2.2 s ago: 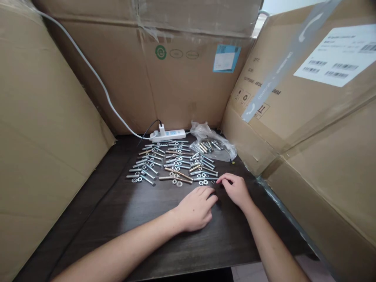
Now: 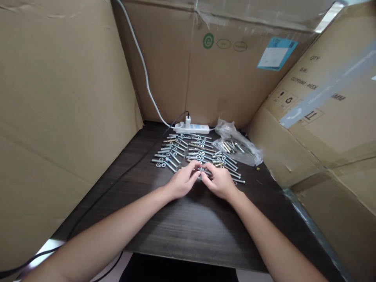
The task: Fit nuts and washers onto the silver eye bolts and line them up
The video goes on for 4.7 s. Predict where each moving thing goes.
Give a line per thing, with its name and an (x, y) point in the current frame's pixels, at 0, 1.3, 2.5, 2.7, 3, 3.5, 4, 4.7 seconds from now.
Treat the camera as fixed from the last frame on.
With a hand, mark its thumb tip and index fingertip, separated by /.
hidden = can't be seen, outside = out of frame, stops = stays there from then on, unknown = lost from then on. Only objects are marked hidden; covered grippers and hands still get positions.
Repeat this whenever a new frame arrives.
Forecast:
left hand: (200, 172)/(203, 168) (197, 171)/(200, 172) (200, 171)/(201, 176) (199, 171)/(203, 171) (201, 172)/(201, 178) (202, 172)/(203, 176) (202, 172)/(204, 174) (202, 172)/(205, 174)

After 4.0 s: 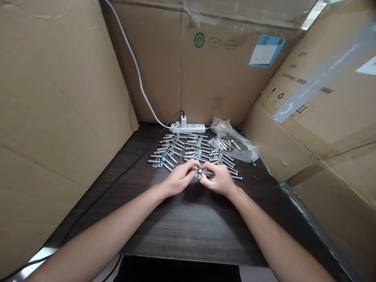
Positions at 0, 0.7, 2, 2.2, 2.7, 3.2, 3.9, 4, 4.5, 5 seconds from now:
left hand: (198, 170)/(201, 172) (198, 170)/(202, 172) (198, 171)/(198, 175) (198, 171)/(199, 175) (197, 173)/(198, 175) (197, 172)/(201, 171) (196, 171)/(196, 179) stops
right hand: (203, 175)/(201, 173) (203, 175)/(200, 173) (202, 177)/(201, 174) (202, 176)/(201, 174) (202, 178)/(199, 174) (201, 177)/(200, 174) (200, 177)/(199, 175) (200, 177)/(199, 175) (200, 177)/(199, 175) (198, 177)/(194, 170)

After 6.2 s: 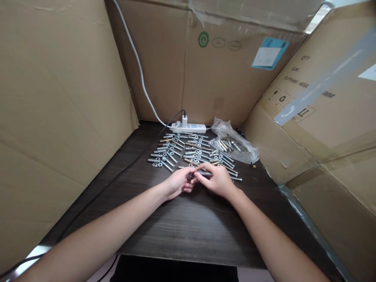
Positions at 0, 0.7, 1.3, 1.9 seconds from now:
silver metal sleeve: (206, 174) (203, 175) (201, 176) (198, 175)

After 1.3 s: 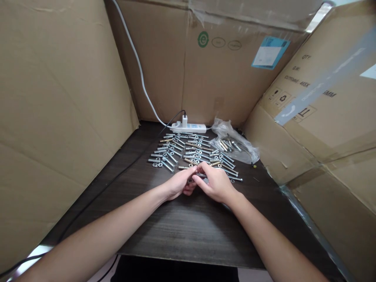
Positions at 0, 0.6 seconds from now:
right hand: (194, 177)/(195, 173) (201, 171)/(201, 172)

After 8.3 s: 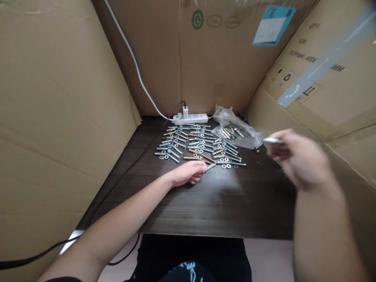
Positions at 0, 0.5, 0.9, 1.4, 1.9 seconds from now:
silver bolt: (274, 141) (200, 172) (176, 171) (168, 164) (171, 165)
silver metal sleeve: (210, 167) (171, 168) (158, 163) (158, 161) hidden
left hand: (209, 169)/(204, 173) (171, 169)/(168, 170) (156, 165)/(154, 165) (156, 163)/(155, 162) (159, 167)/(164, 165)
right hand: (278, 137)/(265, 144) (201, 173)/(199, 173) (177, 172)/(178, 171) (172, 166)/(173, 166) (178, 164)/(180, 165)

